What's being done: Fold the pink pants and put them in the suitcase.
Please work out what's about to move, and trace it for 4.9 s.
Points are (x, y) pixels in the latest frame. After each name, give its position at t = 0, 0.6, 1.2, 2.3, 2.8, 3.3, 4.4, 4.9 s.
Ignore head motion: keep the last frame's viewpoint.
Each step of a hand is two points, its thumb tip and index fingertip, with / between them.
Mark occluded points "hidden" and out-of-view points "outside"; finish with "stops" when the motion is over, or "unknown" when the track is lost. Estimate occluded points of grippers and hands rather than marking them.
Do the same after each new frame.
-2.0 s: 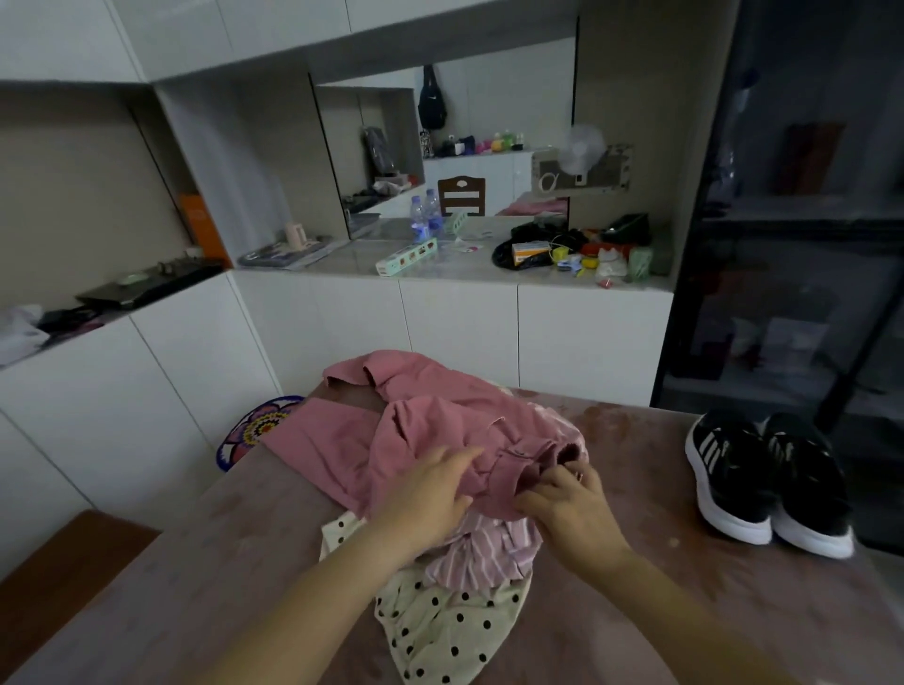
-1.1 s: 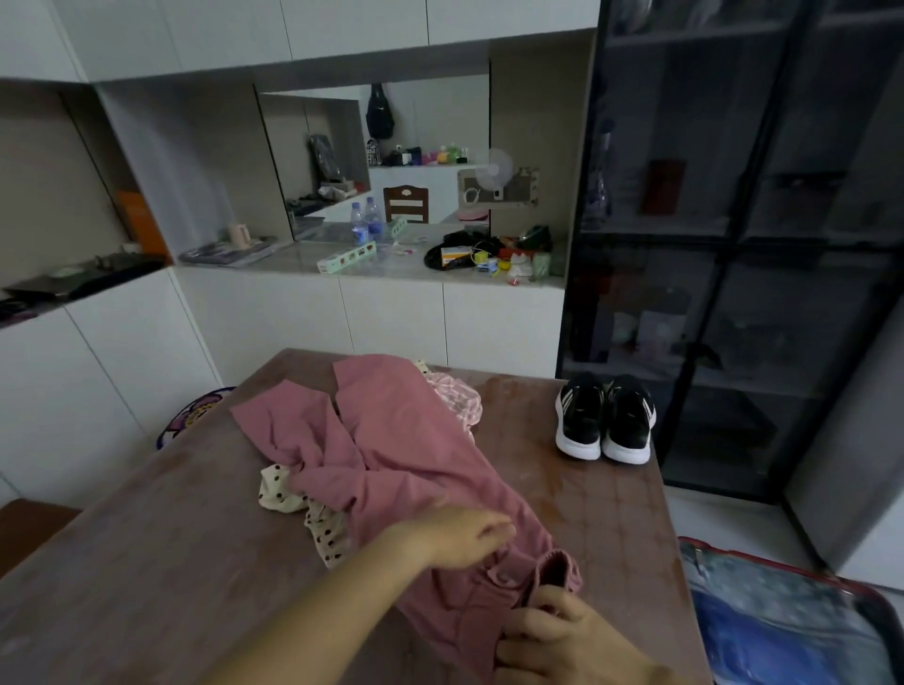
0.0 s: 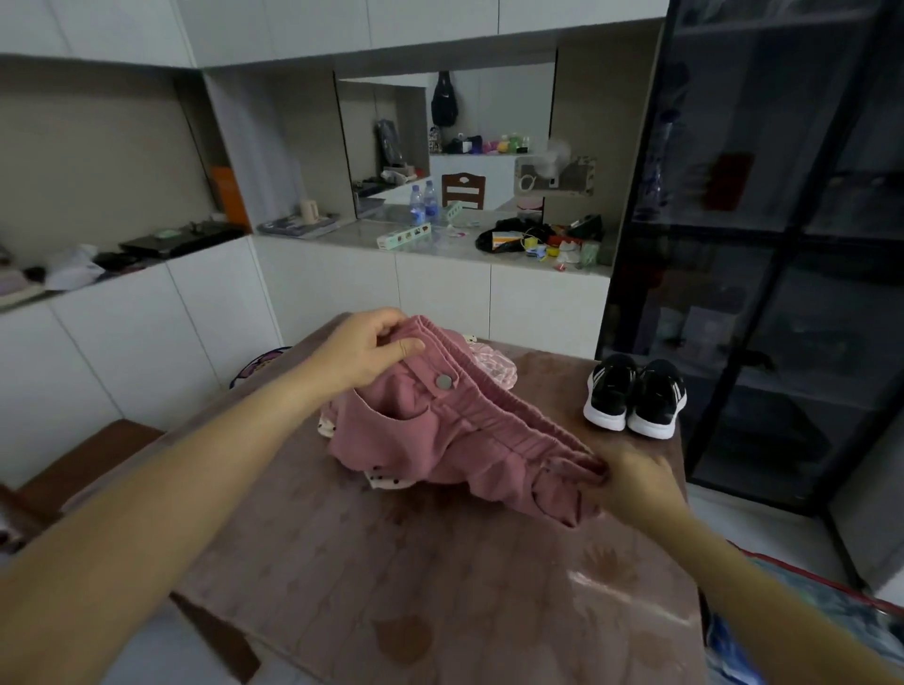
pink pants: (445, 424) (527, 367) hidden hidden hidden hidden hidden hidden
left hand: (429, 345)/(411, 343) (468, 243)/(455, 214) unknown
right hand: (572, 472)/(591, 467) outside unknown

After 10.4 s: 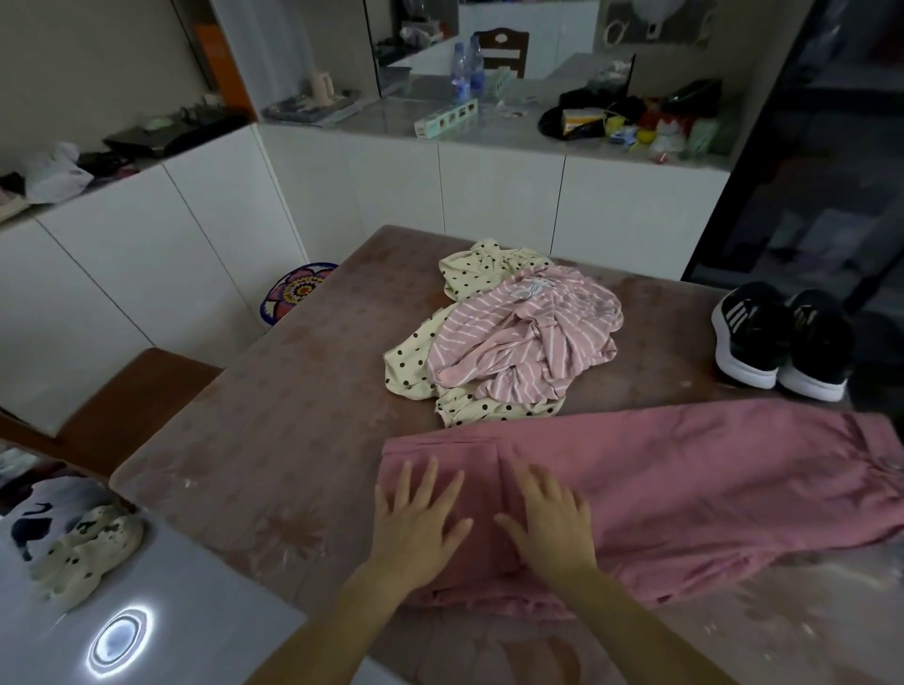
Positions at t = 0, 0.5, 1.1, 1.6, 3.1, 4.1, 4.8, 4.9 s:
pink pants: (636, 497) (641, 499) (616, 508) (674, 516) (702, 558) (697, 567) (685, 557) (691, 557)
left hand: (473, 515)/(460, 465) (417, 505)/(399, 466) (372, 475)/(353, 426) (511, 472)/(489, 379) (598, 563)/(576, 501) (464, 490)/(467, 494) (689, 566)/(638, 500) (732, 584)/(686, 511)
right hand: (498, 519)/(511, 468) (554, 632)/(550, 563) (488, 629)/(496, 576) (541, 480)/(549, 444) outside/(606, 624) outside/(611, 634) (870, 569)/outside (867, 560)/outside

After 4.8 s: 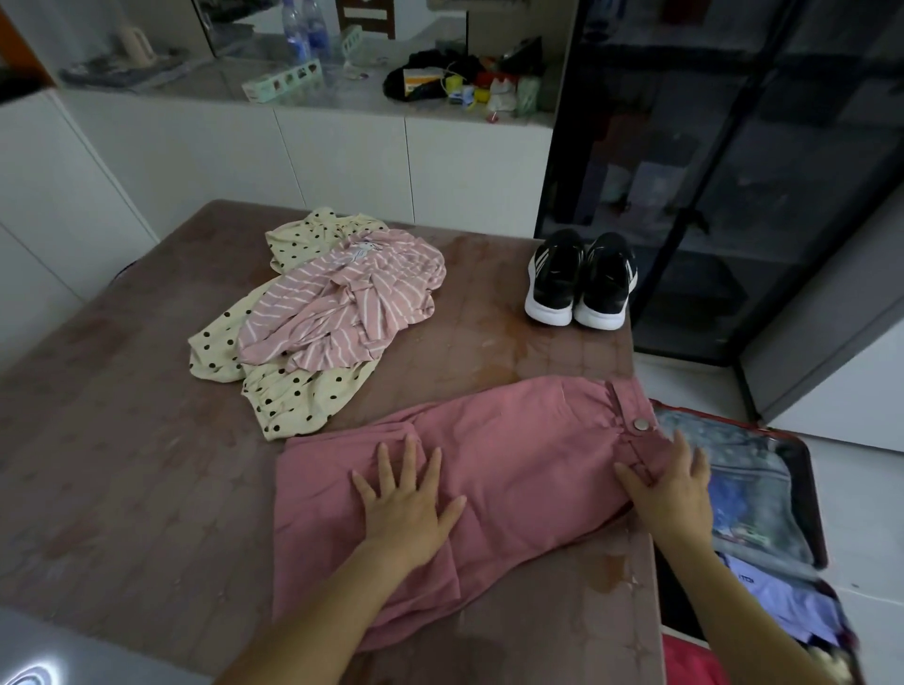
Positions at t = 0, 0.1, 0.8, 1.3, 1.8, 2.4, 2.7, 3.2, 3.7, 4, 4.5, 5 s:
pink pants: (473, 487) (478, 486) (423, 505) (371, 518) (381, 518) (388, 519) (376, 525) (448, 575) (441, 580) (448, 576) stops
left hand: (464, 495)/(437, 444) (497, 503)/(473, 446) (374, 400)/(429, 416) (304, 509)/(297, 488) (312, 513)/(311, 466) (385, 457)/(399, 411) (386, 457)/(383, 409) (412, 505)/(394, 495) (399, 519)/(433, 481) (375, 554)/(414, 534) (302, 647)/(398, 572) (331, 615)/(405, 555)
right hand: (617, 467)/(675, 431) (615, 459)/(685, 439) (448, 516)/(435, 456) (398, 535)/(397, 479) (407, 557)/(412, 507) (351, 627)/(368, 573) (429, 594)/(473, 589) (526, 606)/(559, 547) (444, 674)/(502, 591) outside/(472, 630) outside/(432, 662) outside/(446, 633)

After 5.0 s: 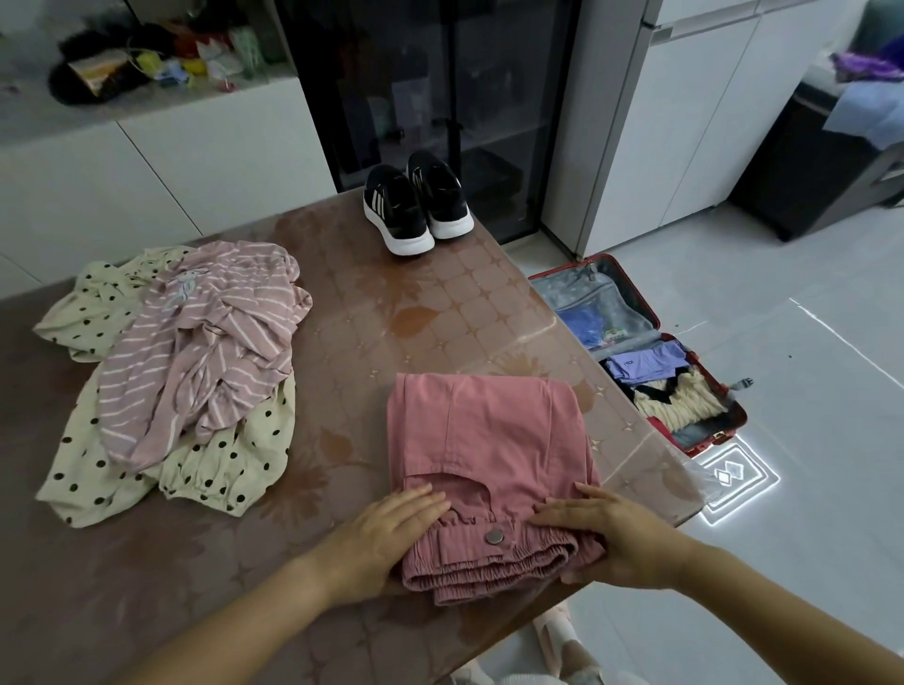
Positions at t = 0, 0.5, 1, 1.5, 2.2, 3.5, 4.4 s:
pink pants: (492, 480) (501, 456) (489, 444) (489, 447) (582, 436) (682, 371) (652, 362)
left hand: (423, 590)/(448, 496) (438, 452)/(414, 419) (443, 410)/(407, 388) (443, 408)/(391, 393) (523, 395)/(500, 402) (658, 362)/(631, 376) (641, 372)/(637, 354)
right hand: (558, 577)/(522, 514) (561, 419)/(591, 454) (528, 400)/(534, 357) (512, 421)/(525, 383) (632, 409)/(660, 404) (705, 349)/(711, 342) (667, 348)/(666, 340)

